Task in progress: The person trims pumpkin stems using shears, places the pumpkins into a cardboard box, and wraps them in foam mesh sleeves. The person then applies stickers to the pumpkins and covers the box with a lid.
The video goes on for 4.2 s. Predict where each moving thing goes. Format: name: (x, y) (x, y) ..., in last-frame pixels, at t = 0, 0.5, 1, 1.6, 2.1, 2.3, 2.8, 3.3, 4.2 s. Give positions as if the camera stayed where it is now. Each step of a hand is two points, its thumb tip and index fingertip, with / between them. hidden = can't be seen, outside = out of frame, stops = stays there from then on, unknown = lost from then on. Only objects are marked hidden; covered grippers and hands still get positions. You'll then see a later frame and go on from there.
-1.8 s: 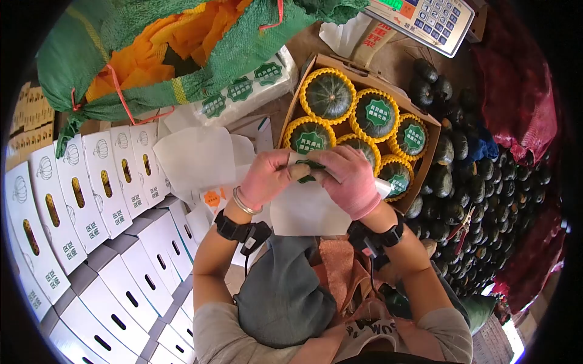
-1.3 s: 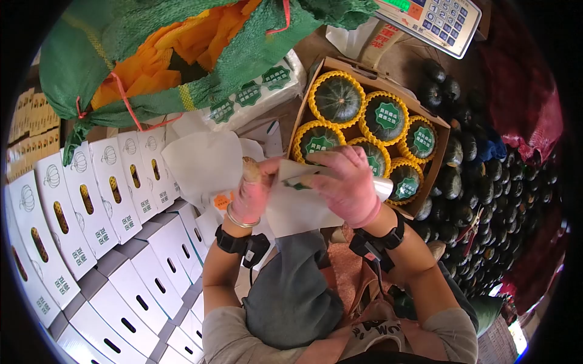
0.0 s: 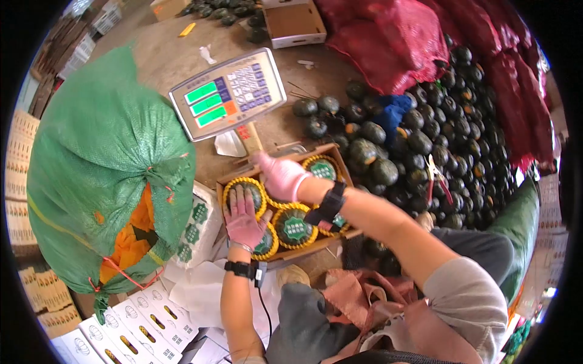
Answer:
white pumpkin-print box lid: (294, 22) (294, 22) (294, 22) (294, 22) (294, 22) (294, 22) (294, 22) (290, 20) (333, 1)
left hand: (270, 213)/(247, 189) (294, 251)/(272, 223) (271, 267)/(269, 258) (311, 213)/(286, 181) (307, 148)/(296, 148) (299, 141)/(290, 143) (291, 142)/(280, 147) (290, 145)/(279, 144) (294, 138)/(281, 143)
right hand: (271, 178)/(259, 160) (541, 184)/(541, 146) unknown

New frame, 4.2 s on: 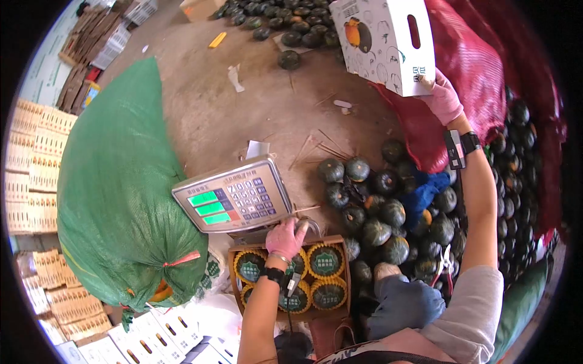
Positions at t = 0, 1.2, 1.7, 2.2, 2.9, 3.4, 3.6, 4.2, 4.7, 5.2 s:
white pumpkin-print box lid: (381, 44) (298, 315) (293, 291) (291, 298) (286, 294) (294, 298) (296, 300) (298, 294) (294, 294) (297, 289)
left hand: (306, 224)/(295, 221) (207, 355)/(192, 316) (226, 260)/(236, 254) (220, 258)/(230, 254) (224, 254)/(235, 251) (224, 265)/(238, 262) (226, 261)/(240, 261) (223, 266)/(237, 262) (222, 269)/(236, 264) (232, 272)/(235, 266)
right hand: (421, 79)/(414, 68) (396, 357)/(388, 313) (355, 311)/(350, 284) (358, 312)/(351, 289) (348, 317)/(338, 305) (367, 303)/(351, 298) (369, 308)/(352, 308) (373, 305)/(356, 293) (342, 305)/(347, 291) (344, 289)/(354, 269)

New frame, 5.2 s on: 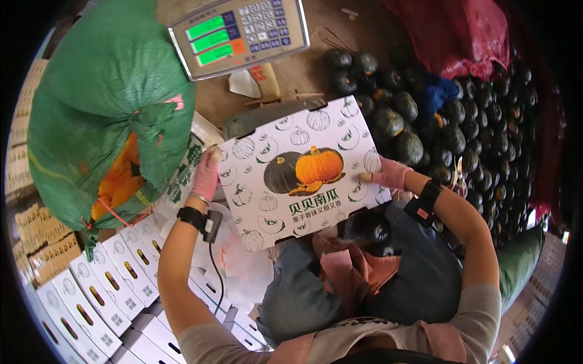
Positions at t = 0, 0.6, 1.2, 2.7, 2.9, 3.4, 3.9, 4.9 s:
left hand: (219, 153)/(222, 151) (258, 208)/(245, 193) unknown
right hand: (359, 175)/(365, 159) (359, 155)/(349, 153) unknown

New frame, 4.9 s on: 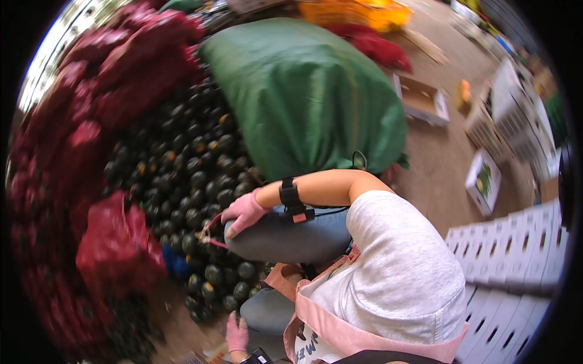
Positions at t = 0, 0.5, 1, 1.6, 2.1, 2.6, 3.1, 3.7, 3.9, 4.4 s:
left hand: (244, 319)/(233, 311) (254, 275)/(249, 268) (253, 296)/(235, 294) (259, 303)/(244, 298) (238, 291)/(234, 290) (238, 319)/(238, 314) outside (166, 345)/(175, 343) (181, 322)/(189, 324) (300, 213)/(291, 210)
right hand: (231, 238)/(225, 223) (271, 213)/(260, 199) (274, 224)/(259, 226) (300, 237)/(270, 250) (235, 225)/(232, 226) (228, 207)/(235, 190) (357, 153)/(338, 149) unknown

